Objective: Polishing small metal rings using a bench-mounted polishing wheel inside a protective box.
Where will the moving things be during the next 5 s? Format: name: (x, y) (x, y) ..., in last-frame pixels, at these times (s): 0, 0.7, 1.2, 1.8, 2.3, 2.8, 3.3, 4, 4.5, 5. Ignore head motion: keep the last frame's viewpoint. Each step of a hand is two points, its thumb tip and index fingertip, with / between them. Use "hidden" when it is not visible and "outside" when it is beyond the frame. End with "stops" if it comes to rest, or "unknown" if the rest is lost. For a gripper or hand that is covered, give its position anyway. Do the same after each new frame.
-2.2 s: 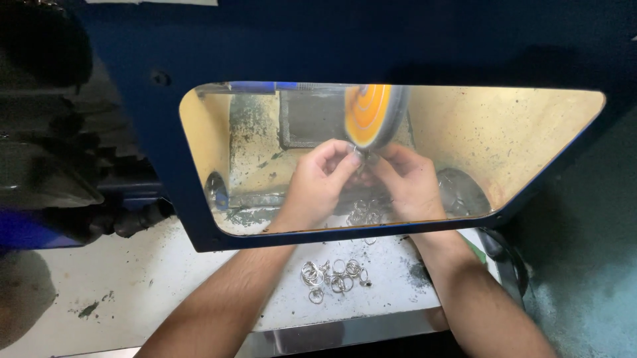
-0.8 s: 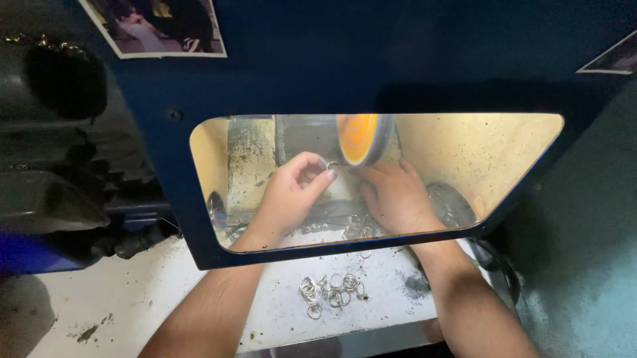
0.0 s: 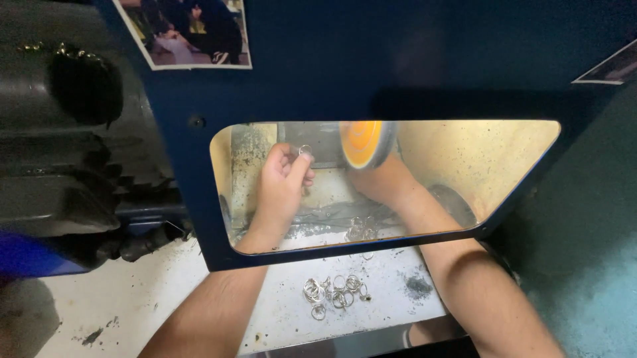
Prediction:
small silver ring: (305, 151) (308, 151) (309, 152) (314, 153) (315, 154) (313, 155) (315, 155) (326, 159) (323, 157) (310, 147)
green polishing compound bar: hidden (456, 250) (458, 265) (368, 187) (417, 255) (504, 216) (464, 246) (408, 288) (374, 262) (336, 184)
left hand: (307, 157)/(304, 155) (309, 158)/(306, 157) (311, 157)/(308, 154) (315, 159)/(313, 156) (316, 159)/(315, 159) (315, 162)/(312, 158) (316, 160)/(314, 158) (328, 165)/(324, 165) (326, 165)/(322, 163) (313, 154)/(308, 154)
right hand: (341, 152)/(341, 145) (437, 236)/(437, 230) (449, 278)/(460, 252) (350, 181)/(362, 167) (412, 266)/(416, 240) (487, 197)/(489, 200) (460, 193)/(478, 184) (405, 298)/(393, 270) (385, 267)/(369, 250) (336, 173)/(333, 174)

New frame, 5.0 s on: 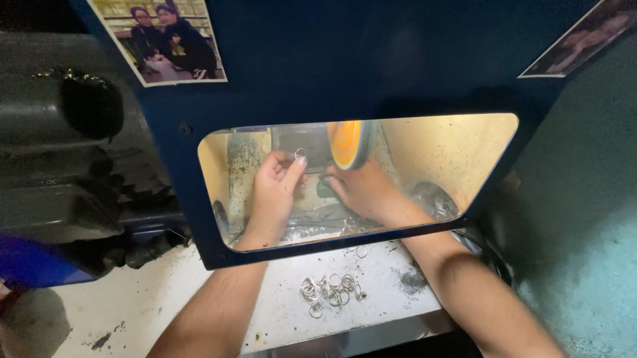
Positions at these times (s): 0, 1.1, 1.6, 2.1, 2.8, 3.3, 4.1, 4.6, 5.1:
small silver ring: (301, 153) (318, 164) (335, 178) (340, 178) (341, 181) (341, 173) (325, 173) (326, 171) (332, 176)
green polishing compound bar: (328, 187) (334, 171) stops
left hand: (304, 159)/(300, 160) (319, 171)/(316, 174) (339, 184)/(331, 185) (341, 181)/(340, 178) (345, 187)/(342, 182) (345, 174)/(347, 171) (322, 175)/(324, 175) (323, 175)/(323, 175) (329, 179)/(330, 178)
right hand: (328, 177)/(326, 178) (340, 237)/(326, 236) (342, 180)/(337, 181) (352, 181)/(345, 179) (343, 183)/(343, 179) (342, 176)/(341, 175) (363, 242)/(342, 218) (337, 264)/(317, 228) (353, 197)/(345, 184)

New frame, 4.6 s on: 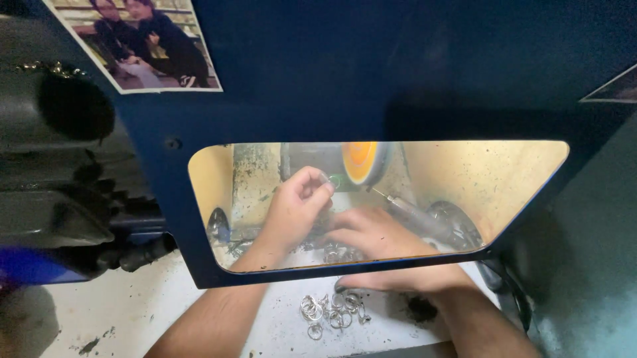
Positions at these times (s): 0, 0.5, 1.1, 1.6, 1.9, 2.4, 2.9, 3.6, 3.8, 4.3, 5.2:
small silver ring: (333, 181) (340, 187) (351, 185) (356, 190) (351, 183) (356, 190) (358, 200) (350, 187) (358, 200) (349, 185) (358, 200)
left hand: (330, 185)/(330, 185) (336, 190)/(337, 189) (352, 189)/(355, 187) (356, 192)/(355, 194) (350, 188)/(352, 191) (354, 192)/(354, 198) (356, 204)/(350, 202) (350, 192)/(347, 194) (358, 204)/(351, 203) (345, 186)/(351, 191) (358, 211)/(353, 199)
right hand: (338, 283)/(320, 243) (360, 212)/(353, 197) (358, 183)/(354, 186) (359, 199)/(353, 191) (355, 188)/(353, 185) (357, 191)/(357, 194) (358, 204)/(361, 193) (352, 190)/(350, 188) (357, 200)/(361, 195) (353, 186)/(354, 182) (361, 207)/(359, 197)

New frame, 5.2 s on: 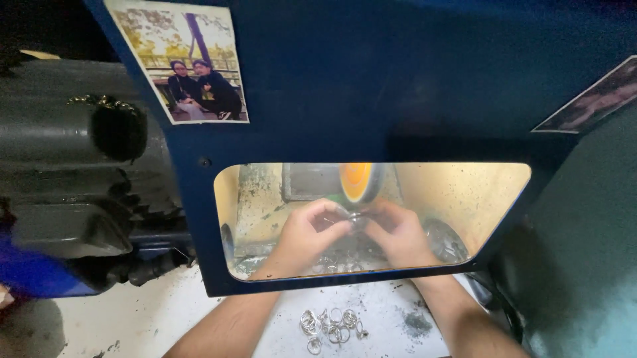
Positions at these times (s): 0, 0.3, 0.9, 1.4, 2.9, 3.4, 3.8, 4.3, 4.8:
small silver ring: (355, 217) (352, 214) (348, 204) (353, 211) (352, 218) (347, 204) (354, 222) (349, 206) (350, 218)
left hand: (355, 226)/(350, 215) (349, 216)/(350, 210) (345, 203)/(346, 203) (351, 212)/(350, 211) (351, 224)/(347, 211) (351, 207)/(353, 206) (357, 235)/(348, 217) (348, 206)/(353, 209) (320, 194)/(337, 209)
right hand: (358, 223)/(356, 214) (347, 219)/(349, 223) (351, 207)/(347, 210) (351, 222)/(354, 224) (351, 224)/(355, 215) (351, 207)/(350, 209) (353, 229)/(355, 227) (357, 206)/(351, 209) (350, 229)/(352, 224)

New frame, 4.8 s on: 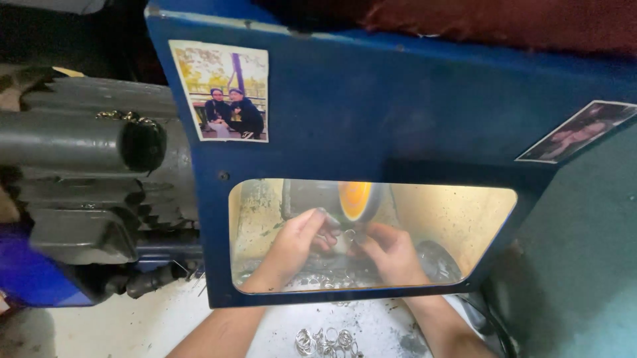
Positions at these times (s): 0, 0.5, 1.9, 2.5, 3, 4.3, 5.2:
left hand: (322, 211)/(337, 226) (342, 229)/(346, 229) (348, 238)/(355, 241) (346, 228)/(353, 234) (351, 235)/(357, 239) (350, 236)/(352, 232) (355, 248)/(354, 240)
right hand: (349, 247)/(350, 242) (355, 235)/(347, 238) (351, 246)/(353, 241) (349, 231)/(350, 223) (353, 241)/(357, 237) (357, 234)/(358, 229) (362, 248)/(385, 243)

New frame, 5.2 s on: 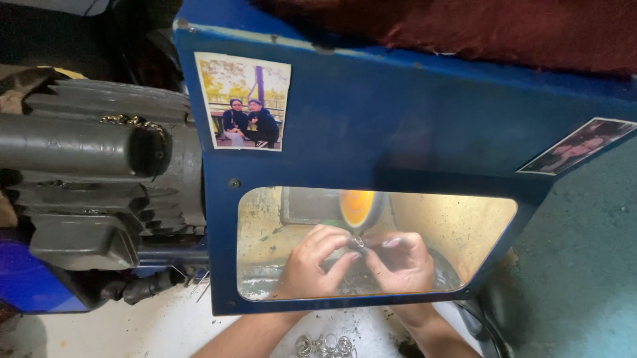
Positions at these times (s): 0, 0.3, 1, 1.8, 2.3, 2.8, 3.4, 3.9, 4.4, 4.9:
small silver ring: (358, 243) (357, 245) (323, 223) (321, 218) (333, 229) (346, 234) (343, 226) (352, 245) (351, 243) (344, 227)
green polishing compound bar: (333, 224) (333, 224) (337, 228) (358, 238) (345, 243) hidden hidden hidden hidden hidden
left hand: (355, 254)/(355, 245) (353, 252)/(351, 248) (323, 227)/(324, 223) (318, 222)/(320, 218) (332, 234)/(333, 230) (344, 237)/(343, 236) (342, 227)/(342, 227) (343, 243)/(345, 244) (348, 245)/(352, 241) (348, 229)/(350, 232)
right hand: (362, 253)/(385, 249) (356, 254)/(373, 252) (335, 239)/(343, 226) (339, 241)/(348, 230) (339, 256)/(343, 230) (343, 242)/(347, 241) (343, 231)/(342, 228) (358, 254)/(366, 245) (362, 248)/(358, 236) (347, 226)/(345, 233)

